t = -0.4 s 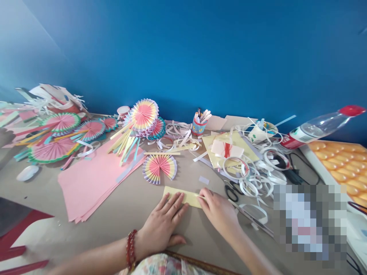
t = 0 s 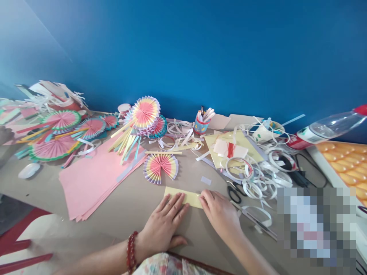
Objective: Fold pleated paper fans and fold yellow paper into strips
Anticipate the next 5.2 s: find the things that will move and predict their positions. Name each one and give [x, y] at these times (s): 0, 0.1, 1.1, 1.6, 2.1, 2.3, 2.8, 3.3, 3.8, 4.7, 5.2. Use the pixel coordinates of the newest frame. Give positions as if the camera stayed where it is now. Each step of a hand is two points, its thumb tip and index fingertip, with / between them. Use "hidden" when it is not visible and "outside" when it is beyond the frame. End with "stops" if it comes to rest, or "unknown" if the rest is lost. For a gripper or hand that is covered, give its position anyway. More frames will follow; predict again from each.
yellow paper sheet: [185, 197] [185, 197] [184, 197] [185, 197] [186, 198] [186, 197] [188, 199] [186, 199] [189, 200] [197, 202] [194, 204]
left hand: [188, 246]/[190, 205] [189, 245]/[189, 205] [188, 243]/[189, 204] [188, 242]/[189, 204] [188, 246]/[189, 204] [188, 247]/[189, 204] [184, 240]/[187, 205] [160, 220]/[166, 199] [174, 204]/[177, 189] [186, 202]/[189, 203] [177, 208]/[182, 207]
right hand: [202, 195]/[204, 201] [202, 195]/[204, 201] [202, 193]/[204, 199] [205, 195]/[205, 196] [209, 203]/[201, 191] [191, 218]/[186, 204] [218, 222]/[209, 208] [218, 222]/[209, 209] [203, 207]/[204, 194] [211, 211]/[204, 213] [213, 222]/[206, 223]

